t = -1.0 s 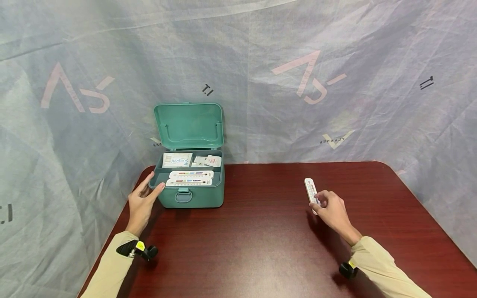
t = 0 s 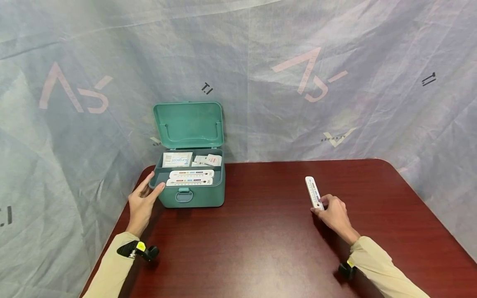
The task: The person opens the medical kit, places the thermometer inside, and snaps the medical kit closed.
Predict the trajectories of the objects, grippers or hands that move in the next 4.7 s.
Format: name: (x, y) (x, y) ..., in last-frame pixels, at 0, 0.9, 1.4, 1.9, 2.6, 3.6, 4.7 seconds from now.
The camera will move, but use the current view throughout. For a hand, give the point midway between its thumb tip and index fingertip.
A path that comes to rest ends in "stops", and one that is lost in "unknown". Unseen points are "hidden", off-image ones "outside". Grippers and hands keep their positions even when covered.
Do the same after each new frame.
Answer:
white thermometer in case: (314, 194) (310, 194) (306, 191) (297, 188) (286, 186) (263, 180) (244, 175)
right hand: (318, 205) (318, 205) (316, 201) (308, 199) (297, 196) (275, 189) (258, 183)

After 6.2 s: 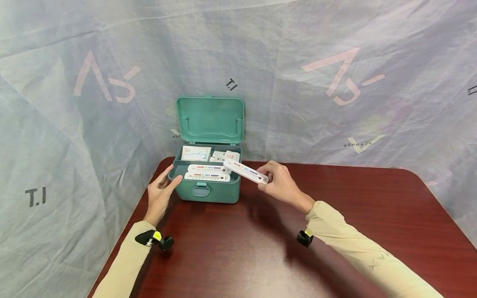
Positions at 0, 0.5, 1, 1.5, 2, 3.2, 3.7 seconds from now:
white thermometer in case: (246, 172) (238, 168) (232, 167) (224, 167) (219, 165) (210, 167) (209, 170)
right hand: (259, 179) (252, 175) (246, 174) (240, 172) (235, 170) (224, 169) (224, 172)

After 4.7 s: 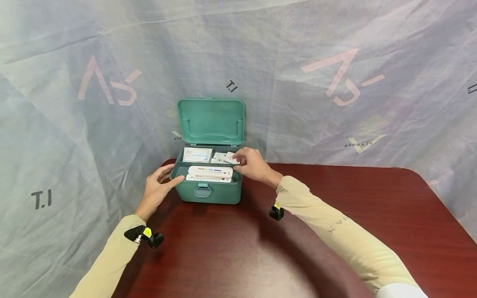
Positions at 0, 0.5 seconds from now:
left hand: (177, 170) (175, 152)
right hand: (234, 163) (241, 145)

